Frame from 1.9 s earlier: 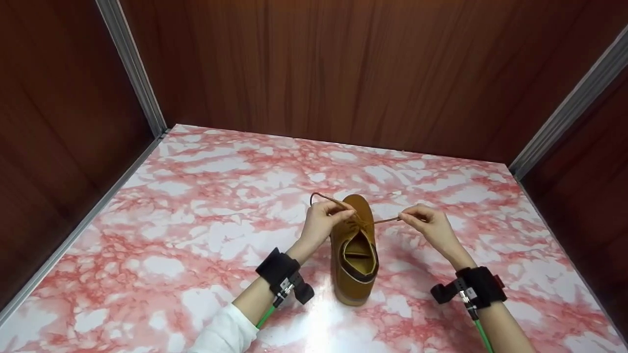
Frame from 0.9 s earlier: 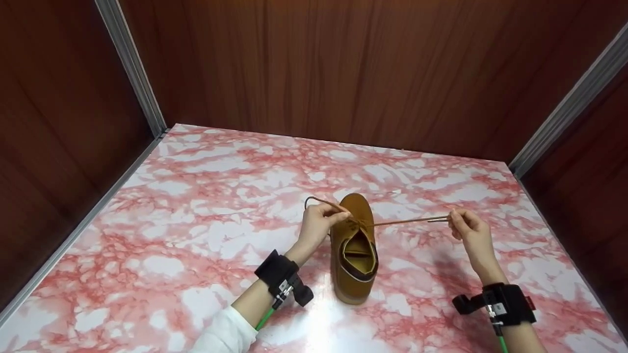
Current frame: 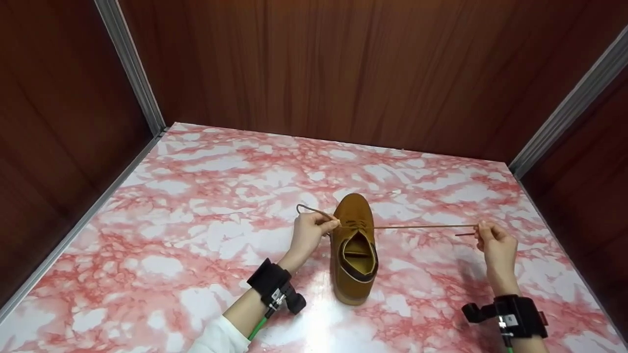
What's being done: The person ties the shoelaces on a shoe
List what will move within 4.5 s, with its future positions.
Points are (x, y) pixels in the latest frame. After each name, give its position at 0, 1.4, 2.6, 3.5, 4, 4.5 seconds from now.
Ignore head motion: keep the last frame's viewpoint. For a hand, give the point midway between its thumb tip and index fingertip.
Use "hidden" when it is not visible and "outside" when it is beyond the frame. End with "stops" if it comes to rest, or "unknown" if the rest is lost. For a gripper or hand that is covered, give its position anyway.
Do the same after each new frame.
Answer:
left hand: (343, 219) (335, 220) (334, 221) (349, 208) (355, 210) (364, 206)
right hand: (484, 221) (492, 226) (491, 231) (492, 224) (490, 223) (485, 208)

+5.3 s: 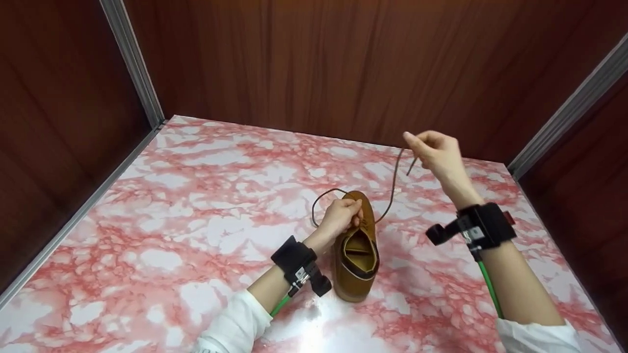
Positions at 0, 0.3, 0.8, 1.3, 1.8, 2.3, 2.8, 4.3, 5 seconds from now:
right hand: (413, 140) (387, 132) (369, 128) (351, 130) (327, 143) (318, 171) (352, 170) (367, 205) (366, 201)

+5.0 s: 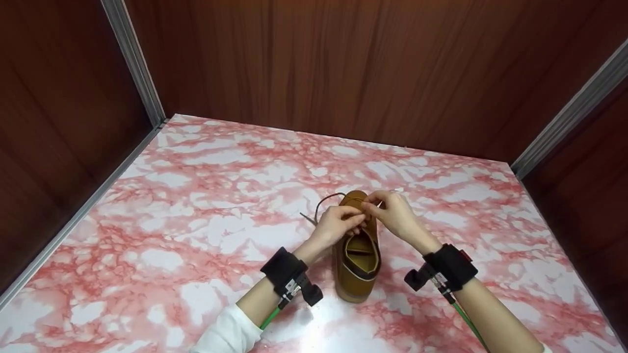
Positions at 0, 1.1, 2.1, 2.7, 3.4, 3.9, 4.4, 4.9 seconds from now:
left hand: (370, 214) (347, 211) (344, 213) (353, 218) (370, 228) (387, 252) (397, 268) (403, 281)

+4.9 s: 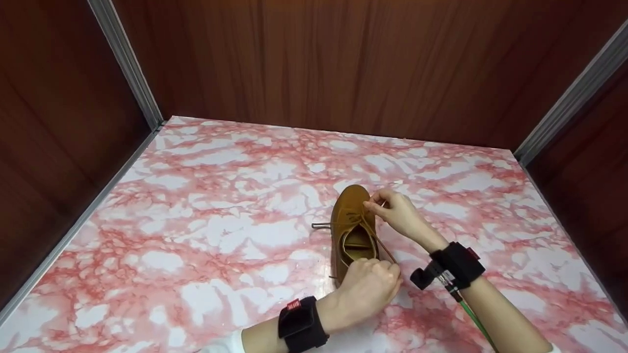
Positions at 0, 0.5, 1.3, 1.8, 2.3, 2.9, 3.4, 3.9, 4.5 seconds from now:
left hand: (401, 275) (398, 269) (365, 209) stops
right hand: (372, 202) (373, 204) (372, 203) (371, 203) (367, 202) (374, 187) (381, 187) (377, 216) (377, 234)

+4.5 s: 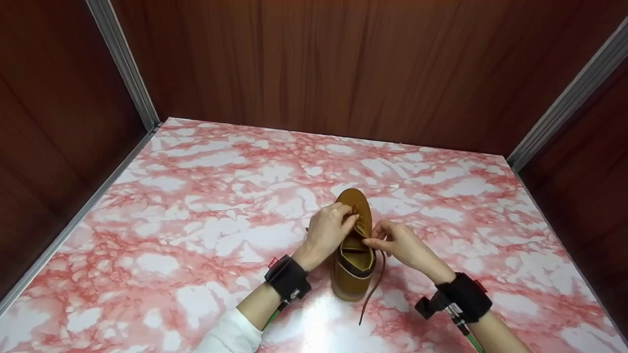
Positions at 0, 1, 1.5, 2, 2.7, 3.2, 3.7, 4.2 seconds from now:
right hand: (373, 237) (380, 217) (375, 218) (368, 226) (366, 217) (365, 219) (366, 216) (368, 206)

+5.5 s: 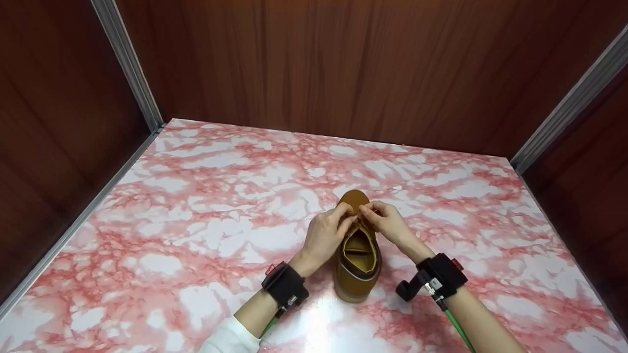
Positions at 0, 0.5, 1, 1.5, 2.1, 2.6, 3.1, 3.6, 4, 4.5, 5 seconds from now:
left hand: (359, 212) (359, 211) (357, 208) (357, 207) (356, 206) (357, 206) (349, 203) (349, 209) (351, 216) (346, 218) (341, 215)
right hand: (364, 208) (372, 206) (371, 202) (368, 202) (364, 199) (371, 202) (376, 202) (382, 205) (383, 201) (377, 204) (376, 204)

